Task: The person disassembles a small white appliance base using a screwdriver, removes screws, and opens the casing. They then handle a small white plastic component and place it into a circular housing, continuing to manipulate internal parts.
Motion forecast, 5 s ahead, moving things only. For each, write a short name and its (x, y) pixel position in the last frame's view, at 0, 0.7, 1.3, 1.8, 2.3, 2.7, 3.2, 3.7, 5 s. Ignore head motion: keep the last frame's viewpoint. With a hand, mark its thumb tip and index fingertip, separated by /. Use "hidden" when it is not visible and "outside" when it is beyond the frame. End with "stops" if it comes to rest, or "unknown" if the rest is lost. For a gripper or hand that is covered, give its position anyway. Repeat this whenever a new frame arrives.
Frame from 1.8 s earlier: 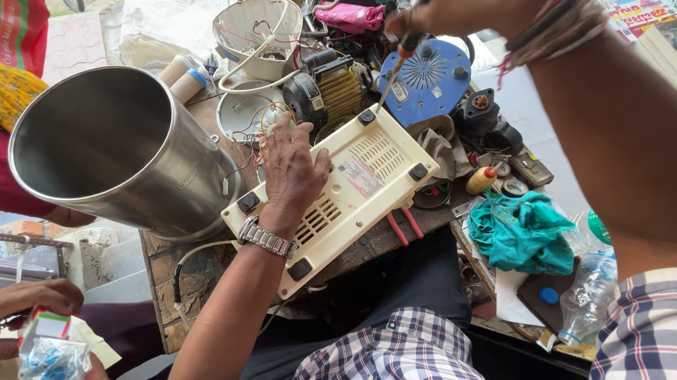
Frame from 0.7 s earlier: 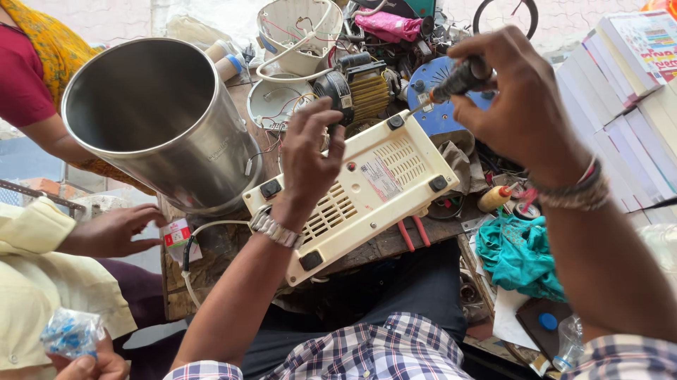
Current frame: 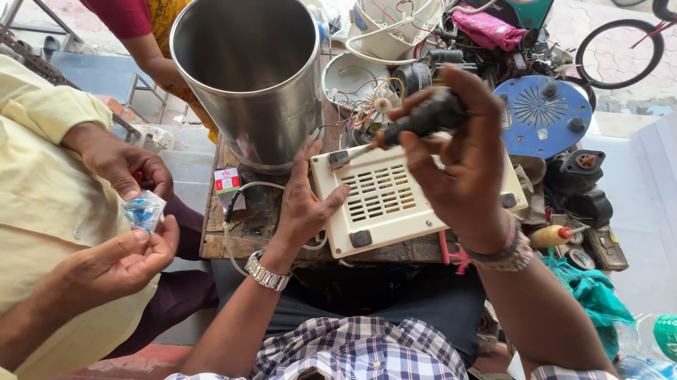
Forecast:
large black and orange screwdriver: (394, 135) (337, 96) (331, 98) (324, 85) (317, 117) (320, 117) (315, 115) (318, 113) (465, 197)
white five-hole socket: hidden hidden hidden hidden hidden (188, 207) (188, 207) (188, 207) (252, 189)
left hand: (347, 188)/(312, 137) (345, 189)/(319, 148) (344, 188)/(319, 146) (344, 186)/(319, 146) (321, 136)/(320, 127) (322, 136)/(318, 130) (327, 138)/(317, 132) (326, 141)/(322, 133) (174, 203)/(224, 172)
right hand: (405, 138)/(446, 72) (318, 114)/(326, 48) (305, 61)/(305, 82) (277, 43)/(269, 50) (293, 105)/(290, 69) (289, 107)/(281, 67) (316, 99)/(302, 78) (295, 94)/(297, 44) (473, 222)/(485, 205)

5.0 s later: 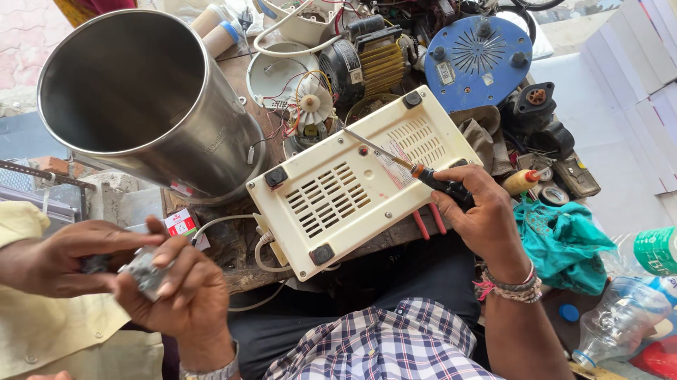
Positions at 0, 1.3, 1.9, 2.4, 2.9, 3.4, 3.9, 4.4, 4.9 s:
large black and orange screwdriver: (417, 171) (412, 151) (562, 139) (397, 233) (334, 271) (315, 288) (255, 342) (276, 335) (244, 312)
white five-hole socket: (150, 272) (372, 69) (383, 107) (395, 144) stops
left hand: (110, 280)/(156, 227) (371, 39)/(386, 33) (407, 170)/(425, 110) (322, 280)/(286, 207) (321, 278)/(287, 217) (321, 277)/(295, 222) (91, 281)/(113, 271) (15, 280)/(52, 271) (51, 254)/(83, 250)
right hand: (432, 195)/(438, 175) (421, 174)/(431, 159) (574, 177)/(624, 174) (430, 246)/(498, 194) (342, 280)/(347, 228) (316, 310)/(289, 273) outside outside (227, 342)/(224, 325)

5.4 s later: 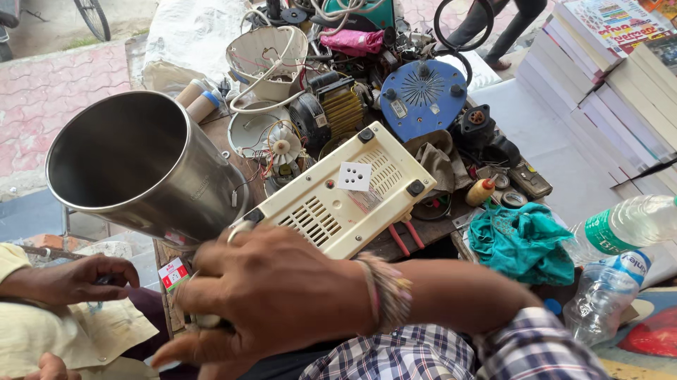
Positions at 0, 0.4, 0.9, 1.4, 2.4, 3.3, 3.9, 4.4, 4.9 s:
large black and orange screwdriver: (209, 317) hidden hidden hidden hidden (504, 170) (420, 222) (415, 204) (415, 204)
left hand: (51, 314)/(82, 308) (66, 307)/(97, 306) (123, 324)/(146, 312) (126, 319)/(147, 309) (146, 308)/(159, 304) (299, 306)/(287, 301) (303, 306)/(286, 303) (253, 241)/(227, 226) (259, 223)/(250, 203)
right hand: (215, 345)/(218, 320) (212, 352)/(188, 315) (258, 318)/(251, 282) (230, 335)/(227, 311) (212, 379)/(202, 326) (492, 198)/(507, 161) (417, 236)/(429, 213) (429, 213)/(446, 181) (413, 211)/(426, 168)

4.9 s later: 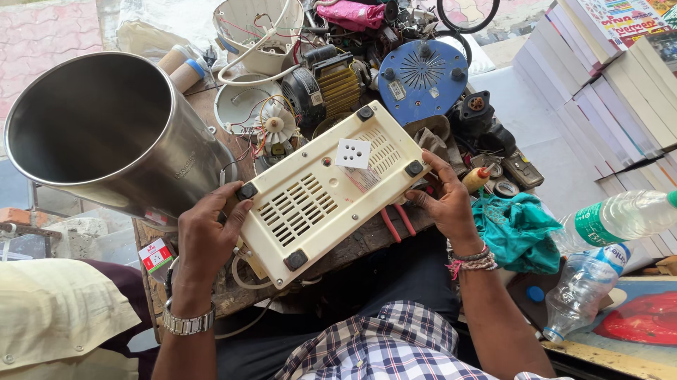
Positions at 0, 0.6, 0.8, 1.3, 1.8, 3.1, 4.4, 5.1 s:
cream appliance base: (330, 193) (327, 193) (333, 194) (319, 178) (319, 177) (321, 177) (320, 172) hidden
small green screwdriver: hidden hidden hidden hidden hidden (345, 238) (368, 246) (352, 246)
left hand: (248, 202)/(238, 181) (247, 203)/(234, 194) (245, 205)/(227, 196) (237, 205)/(219, 204) (238, 205)/(221, 203) (240, 203)/(229, 189) (316, 247)/(310, 233) unknown
right hand: (406, 195)/(421, 152) (406, 186)/(431, 160) (410, 191)/(437, 161) (447, 211)/(449, 204) (435, 192)/(437, 185) (351, 243)/(345, 232) (356, 252)/(350, 228) (348, 252)/(338, 229)

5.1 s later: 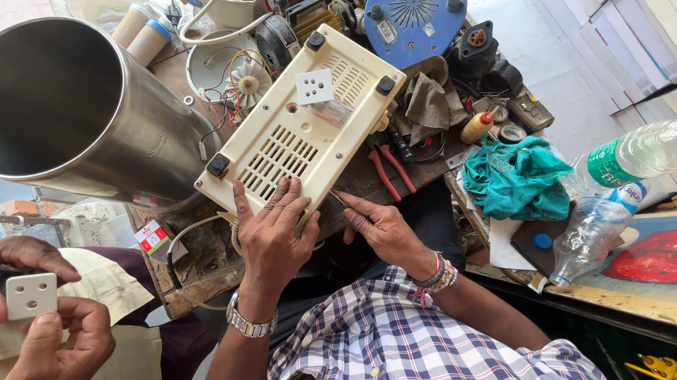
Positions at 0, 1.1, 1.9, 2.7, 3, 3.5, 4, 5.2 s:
cream appliance base: hidden (301, 132) (300, 132) (306, 147) (306, 139) (297, 136) stops
small green screwdriver: (349, 208) (348, 208) (347, 206) (373, 151) (372, 154) (349, 189) (339, 199) (332, 225)
right hand: (346, 215)/(333, 192) (348, 216)/(337, 195) (345, 212)/(338, 186) (368, 169)/(359, 151) (368, 171)/(365, 150) (346, 198)/(342, 176) (343, 209)/(338, 198) (329, 234)/(327, 216)

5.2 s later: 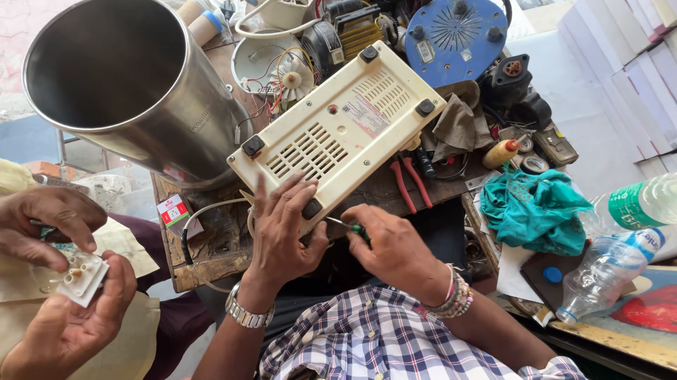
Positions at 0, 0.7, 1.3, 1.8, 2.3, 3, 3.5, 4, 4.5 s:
small green screwdriver: (352, 227) (361, 221) (478, 172) (500, 101) (481, 89) (465, 85) (479, 80) (481, 79) (461, 82)
right hand: (349, 235)/(349, 218) (341, 220)/(346, 210) (462, 170)/(472, 153) (494, 101)/(494, 90) (467, 85)/(472, 85) (455, 67)/(473, 76) (467, 81)/(473, 77) (472, 89)/(470, 78) (467, 91)/(463, 77)

